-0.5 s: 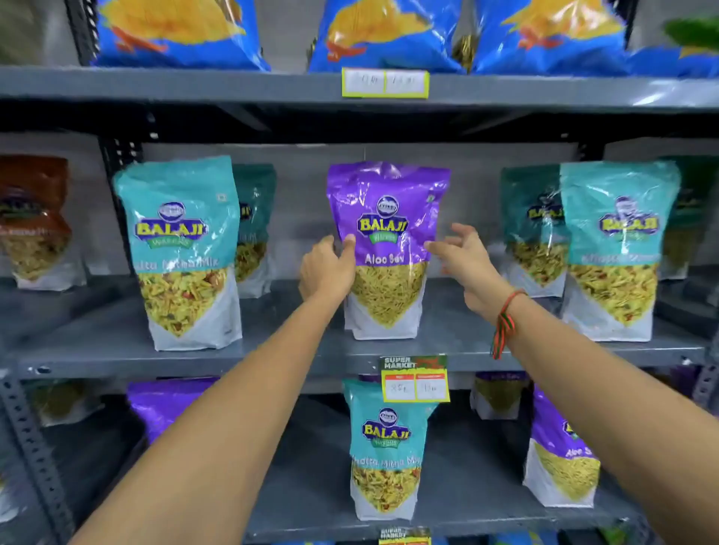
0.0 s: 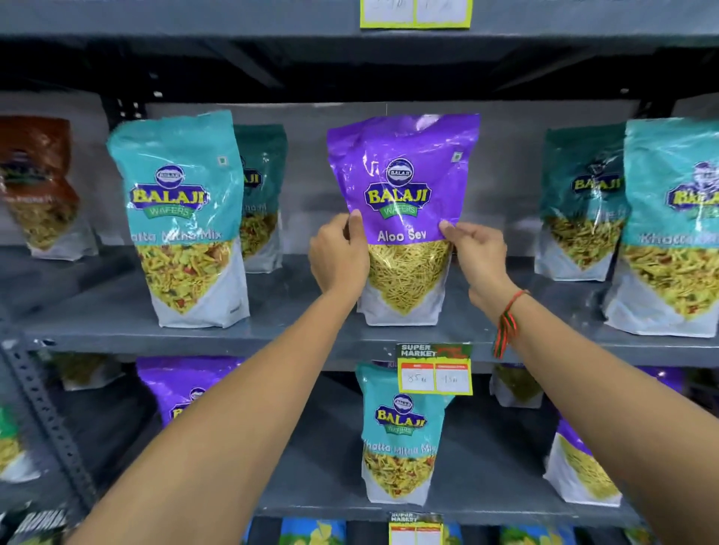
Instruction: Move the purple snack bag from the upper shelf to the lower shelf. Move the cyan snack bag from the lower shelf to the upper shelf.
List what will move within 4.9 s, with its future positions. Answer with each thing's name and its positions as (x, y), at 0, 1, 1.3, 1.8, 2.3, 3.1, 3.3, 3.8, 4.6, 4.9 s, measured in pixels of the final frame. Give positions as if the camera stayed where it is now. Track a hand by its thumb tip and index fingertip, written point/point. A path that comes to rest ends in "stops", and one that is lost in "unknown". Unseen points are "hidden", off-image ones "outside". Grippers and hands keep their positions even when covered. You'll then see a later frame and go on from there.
purple Aloo Sev snack bag: (402, 220) (268, 478) (286, 441) (287, 426) (292, 431) stops
cyan Khatta Mitha Mix snack bag: (401, 435) (401, 435) (401, 435) (401, 435) (401, 435) (400, 427) (403, 446) outside (410, 221) (398, 233)
left hand: (353, 210)/(353, 242) (207, 479)/(211, 512) (239, 444)/(244, 469) (248, 428)/(251, 445) (276, 421)/(269, 412) (370, 418)/(365, 428) (369, 439)/(366, 455) (348, 532)/(348, 538) (362, 185)/(362, 197) (355, 202)/(353, 209)
right hand: (441, 222)/(439, 230) (321, 457)/(337, 488) (321, 427)/(332, 459) (319, 424)/(316, 426) (332, 443)/(340, 427) (432, 418)/(429, 440) (435, 435)/(444, 469) (458, 523)/outside (463, 194)/(476, 237) (442, 210)/(440, 243)

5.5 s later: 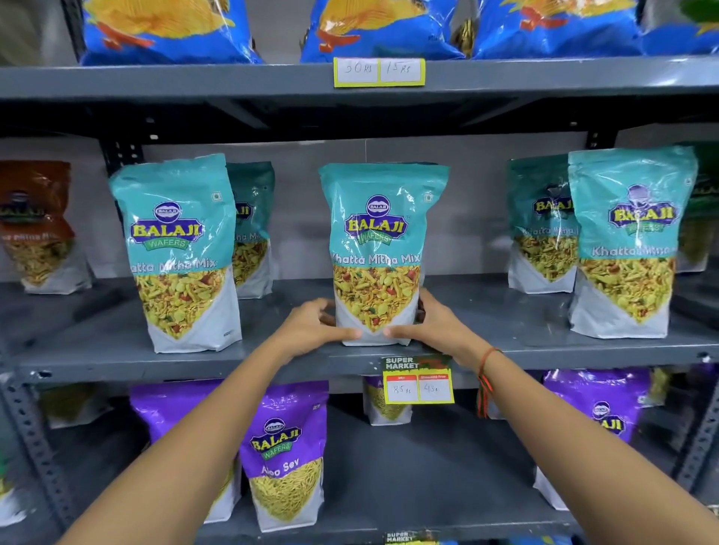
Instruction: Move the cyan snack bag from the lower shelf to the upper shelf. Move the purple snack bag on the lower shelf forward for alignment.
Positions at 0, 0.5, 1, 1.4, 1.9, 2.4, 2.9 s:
purple Aloo Sev snack bag: (283, 455) (283, 455) (283, 455) (283, 455) (283, 455) (304, 441) (387, 434)
cyan Khatta Mitha Mix snack bag: (377, 254) (405, 252) (404, 262) stops
left hand: (362, 337)/(344, 314) (393, 331)/(370, 313) (380, 321)/(343, 290) (286, 366)/(266, 352) (269, 534)/(243, 509) (306, 509)/(287, 495) (385, 500)/(364, 482)
right hand: (383, 332)/(400, 294) (415, 332)/(423, 292) (415, 306)/(464, 266) (325, 382)/(342, 353) (303, 527)/(325, 479) (326, 510)/(338, 485) (410, 506)/(415, 478)

